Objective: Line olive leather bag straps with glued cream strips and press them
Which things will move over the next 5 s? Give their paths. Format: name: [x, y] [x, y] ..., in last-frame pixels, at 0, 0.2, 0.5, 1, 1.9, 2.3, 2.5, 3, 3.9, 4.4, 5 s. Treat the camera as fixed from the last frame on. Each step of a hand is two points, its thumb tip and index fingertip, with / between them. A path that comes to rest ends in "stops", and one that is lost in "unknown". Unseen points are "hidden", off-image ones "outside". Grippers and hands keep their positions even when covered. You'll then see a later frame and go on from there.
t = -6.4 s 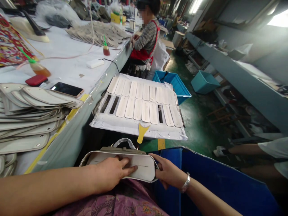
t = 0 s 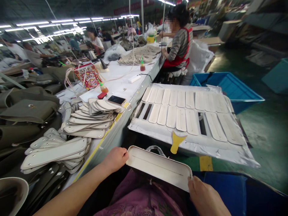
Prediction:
olive leather bag with cream base: [159, 170] [158, 171] [157, 171] [157, 169] [158, 169] [153, 169] [149, 166] [149, 167] [150, 166] [155, 169] [156, 169]
left hand: [128, 153]/[124, 160] [127, 149]/[126, 157] [130, 152]/[125, 156] [128, 152]/[124, 155] [132, 155]/[126, 154] [140, 165]/[139, 165] [165, 191]/[178, 182] [166, 193]/[180, 183] [168, 209]/[182, 183] [131, 153]/[125, 151] [155, 161]/[162, 155]
right hand: [192, 184]/[189, 189] [193, 186]/[189, 190] [192, 187]/[188, 189] [192, 185]/[188, 189] [188, 178]/[189, 190] [191, 180]/[191, 192] [190, 178]/[190, 191] [192, 174]/[186, 190] [182, 178]/[192, 188] [182, 177]/[188, 190] [184, 168]/[181, 159]

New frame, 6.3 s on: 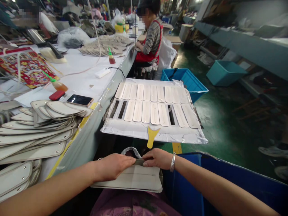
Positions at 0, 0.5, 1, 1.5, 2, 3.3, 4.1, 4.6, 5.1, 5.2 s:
olive leather bag with cream base: [128, 177] [125, 176] [124, 176] [128, 176] [125, 180] [126, 178] [124, 176] [125, 176] [125, 173] [124, 172]
left hand: [127, 168]/[137, 164] [105, 168]/[119, 162] [96, 166]/[106, 165] [113, 179]/[119, 170] [142, 194]/[143, 192] [124, 187]/[123, 191] [97, 183]/[101, 180] [97, 180]/[100, 173] [136, 196]/[140, 161] [140, 199]/[144, 161]
right hand: [143, 166]/[141, 165] [125, 162]/[122, 166] [105, 160]/[106, 163] [139, 162]/[134, 155] [158, 196]/[154, 194] [141, 203]/[139, 184] [109, 195]/[104, 179] [110, 196]/[105, 182] [161, 150]/[161, 148] [153, 145]/[154, 144]

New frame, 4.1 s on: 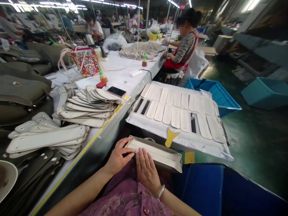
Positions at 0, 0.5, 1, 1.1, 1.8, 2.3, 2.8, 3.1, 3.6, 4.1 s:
yellow forked plastic scraper: [171, 137] [171, 137] [171, 137] [171, 137] [200, 167] [179, 173] [178, 167] [177, 167] [176, 171] [173, 178]
left hand: [132, 153]/[135, 152] [132, 151]/[134, 147] [160, 174]/[166, 150] [163, 178]/[168, 151] [173, 173]/[184, 158] [183, 144]/[187, 166] [180, 146]/[184, 159] [181, 147]/[182, 158] [182, 152]/[172, 160] [182, 158]/[177, 165]
right hand: [140, 166]/[136, 153] [139, 168]/[136, 155] [184, 148]/[183, 146] [177, 142]/[177, 141] [210, 168]/[208, 173] [191, 163]/[189, 167] [182, 148]/[185, 156] [181, 148]/[184, 156] [181, 151]/[183, 160] [180, 156]/[181, 165]

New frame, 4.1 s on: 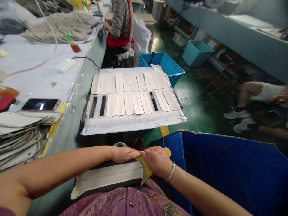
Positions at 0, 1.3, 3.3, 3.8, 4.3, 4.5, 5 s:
olive leather bag with cream base: [108, 178] [111, 174] [108, 173] [108, 170] [109, 170] [108, 169] [110, 177]
yellow forked plastic scraper: [148, 165] [161, 172] [158, 135] [165, 144] [161, 133] [156, 132] [136, 146]
left hand: [142, 155]/[141, 162] [146, 179]/[148, 146] [138, 181]/[144, 156] [140, 182]/[141, 154] [138, 183]/[139, 154] [141, 182]/[141, 153] [52, 177]/[73, 160]
right hand: [141, 151]/[146, 158] [159, 180]/[161, 178] [149, 141]/[149, 136] [159, 153]/[160, 146] [152, 141]/[152, 136] [146, 137]/[146, 132] [116, 165]/[120, 157]

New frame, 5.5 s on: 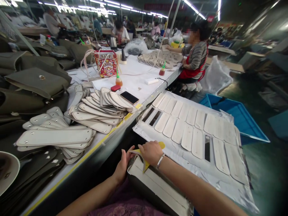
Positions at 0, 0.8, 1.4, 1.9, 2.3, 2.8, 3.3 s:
olive leather bag with cream base: [158, 189] [160, 186] [161, 184] [153, 185] [155, 190] [155, 192] [159, 187]
yellow forked plastic scraper: [147, 155] [144, 156] [154, 165] [181, 212] [132, 215] [121, 195] [121, 185]
right hand: [139, 147]/[143, 152] [131, 151]/[137, 154] [142, 153]/[147, 159] [177, 198]/[174, 199] [133, 201]/[136, 213] [126, 183]/[124, 194] [128, 177]/[123, 184]

